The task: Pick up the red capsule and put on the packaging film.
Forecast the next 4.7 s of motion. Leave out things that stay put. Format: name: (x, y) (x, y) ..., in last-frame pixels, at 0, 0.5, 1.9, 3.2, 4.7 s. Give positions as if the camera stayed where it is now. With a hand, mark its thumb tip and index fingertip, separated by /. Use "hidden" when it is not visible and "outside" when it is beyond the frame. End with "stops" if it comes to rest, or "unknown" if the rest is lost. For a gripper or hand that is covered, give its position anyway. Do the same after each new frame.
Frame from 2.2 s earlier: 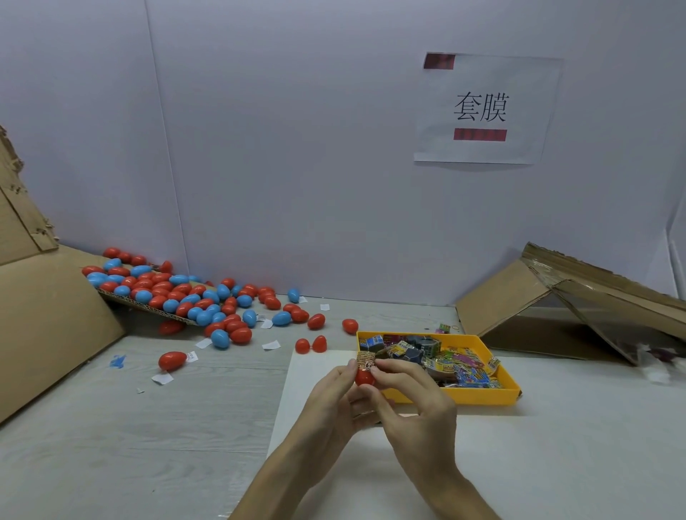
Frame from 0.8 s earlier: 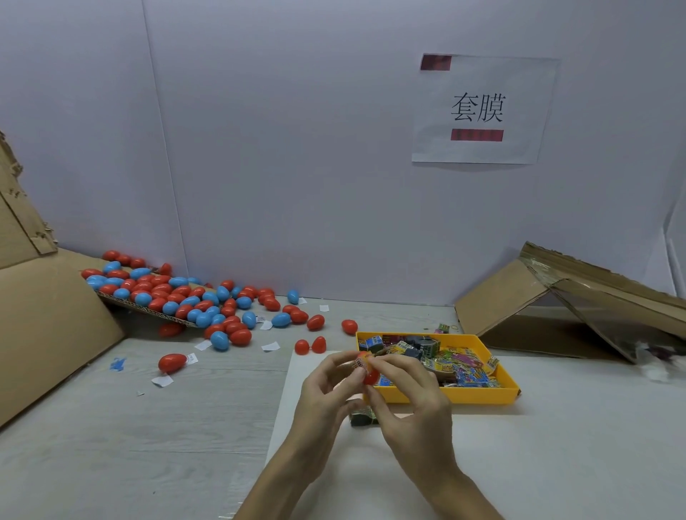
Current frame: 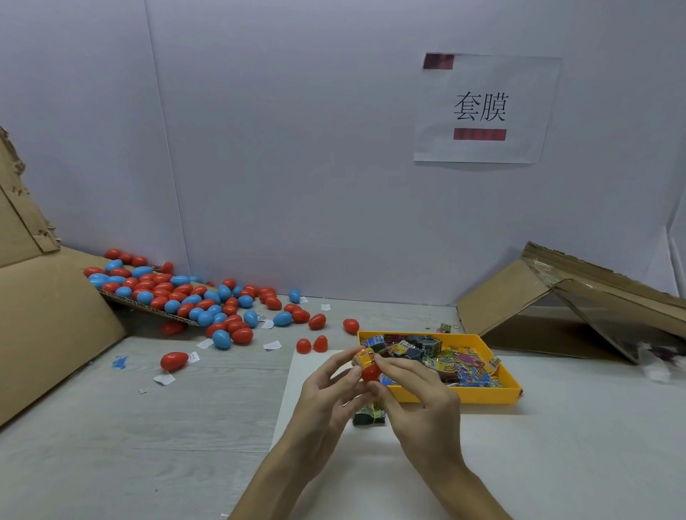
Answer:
orange printed film sleeve: (366, 358) (367, 359) (365, 367) (367, 369) (370, 372)

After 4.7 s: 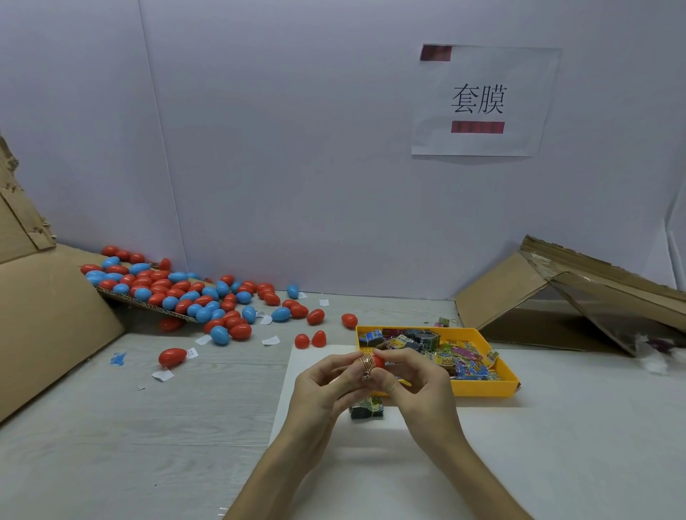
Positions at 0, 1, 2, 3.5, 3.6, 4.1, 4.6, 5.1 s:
red egg-shaped capsule: (372, 365) (555, 241) hidden hidden hidden hidden hidden hidden
orange printed film sleeve: (368, 366) (560, 237) hidden hidden hidden hidden hidden hidden
left hand: (364, 363)/(368, 350) (371, 409)/(360, 369) (360, 412)/(363, 387) (361, 398)/(370, 383) (360, 396)/(370, 380) (355, 399)/(363, 381) (361, 409)/(368, 392) (358, 408)/(366, 388)
right hand: (373, 371)/(372, 352) (491, 257)/(481, 259) (372, 408)/(361, 395) (365, 403)/(364, 407) (367, 403)/(368, 413) (372, 405)/(373, 406) (367, 409)/(366, 405) (366, 411)/(369, 415)

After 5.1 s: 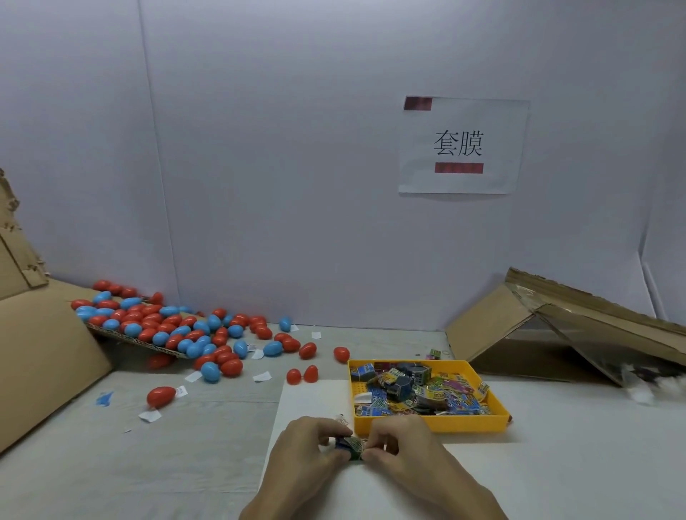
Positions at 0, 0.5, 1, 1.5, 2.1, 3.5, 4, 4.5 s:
red egg-shaped capsule: (161, 397) (161, 397) (161, 397) (161, 397) (161, 397) (161, 397) (160, 396) (303, 382)
green printed film sleeve: (350, 445) (376, 448) (368, 414) (363, 438) (364, 418) (365, 424) (367, 421) (369, 421)
left hand: (350, 448)/(358, 426) (351, 444)/(355, 426) (350, 411)/(348, 402) (362, 413)/(371, 428) (359, 419)/(359, 422) (358, 425)/(358, 422) (163, 393)/(159, 372) (306, 382)/(305, 373)
right hand: (358, 450)/(361, 455) (384, 444)/(390, 451) (378, 423)/(378, 417) (367, 429)/(367, 415) (363, 423)/(368, 429) (367, 423)/(357, 432) (367, 421)/(360, 424) (371, 417)/(364, 425)

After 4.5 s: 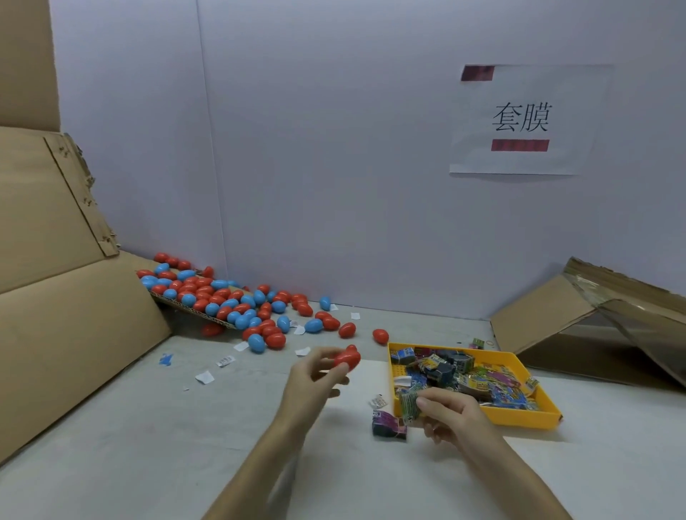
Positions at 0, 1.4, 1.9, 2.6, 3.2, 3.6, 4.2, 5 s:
red egg-shaped capsule: (346, 360) (381, 398) (384, 402) (384, 414) (384, 416) (383, 415) (380, 398) (387, 400)
green printed film sleeve: (411, 404) (407, 395) (409, 396) (402, 406) (402, 411) (399, 405) (390, 382) (389, 378)
left hand: (349, 361)/(347, 352) (386, 398)/(381, 378) (390, 405)/(385, 382) (396, 416)/(392, 395) (399, 424)/(394, 399) (398, 419)/(394, 397) (387, 391)/(387, 379) (387, 399)/(395, 384)
right hand: (412, 400)/(405, 407) (416, 396)/(404, 392) (417, 395)/(405, 392) (406, 406)/(401, 403) (403, 407)/(396, 407) (401, 412)/(398, 405) (393, 401)/(395, 389) (389, 410)/(399, 385)

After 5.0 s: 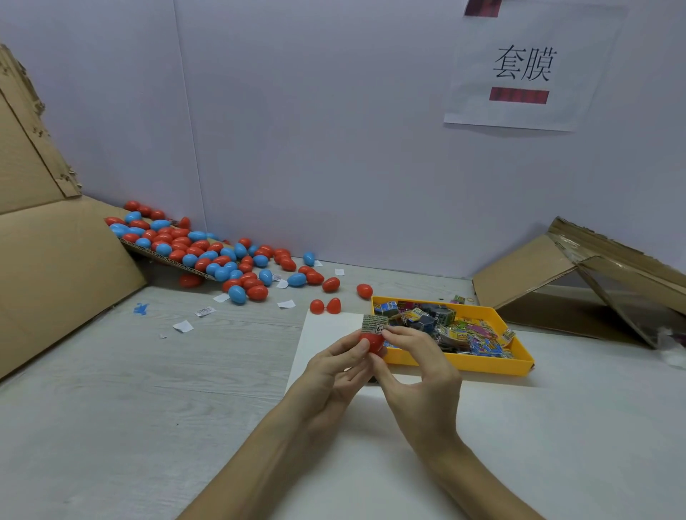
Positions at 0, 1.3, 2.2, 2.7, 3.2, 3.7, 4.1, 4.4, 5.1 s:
green printed film sleeve: (374, 324) (379, 332) (382, 336) (383, 338) (382, 337) (381, 339) (381, 337) (373, 332) (378, 334)
left hand: (371, 343)/(379, 330) (369, 335)/(370, 323) (376, 337)/(373, 318) (374, 337)/(372, 319) (377, 340)/(375, 324) (379, 344)/(375, 335) (371, 341)/(374, 335) (367, 337)/(378, 330) (381, 350)/(392, 345)
right hand: (372, 354)/(383, 330) (366, 352)/(383, 340) (388, 340)/(385, 340) (387, 340)/(385, 338) (387, 342)/(380, 341) (380, 348)/(382, 340) (375, 348)/(396, 336) (363, 356)/(384, 338) (381, 350)/(388, 331)

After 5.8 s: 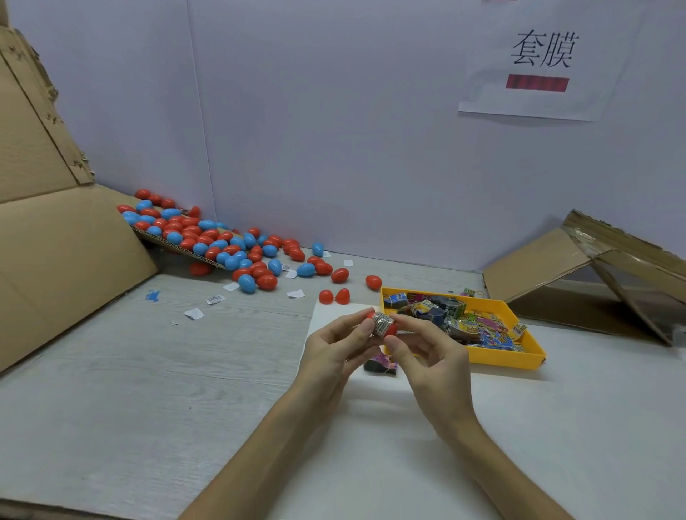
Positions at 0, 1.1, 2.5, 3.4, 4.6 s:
red egg-shaped capsule: (382, 325) (381, 329) (381, 331) (382, 336) (421, 308)
green printed film sleeve: (382, 326) (381, 329) (378, 327) (380, 336) (426, 307)
left hand: (373, 321)/(376, 309) (374, 320)/(380, 308) (374, 321)/(383, 309) (378, 322)/(383, 318) (383, 351)/(382, 325)
right hand: (387, 337)/(390, 312) (384, 348)/(388, 312) (385, 346)/(392, 317) (388, 338)/(391, 329) (425, 319)/(434, 304)

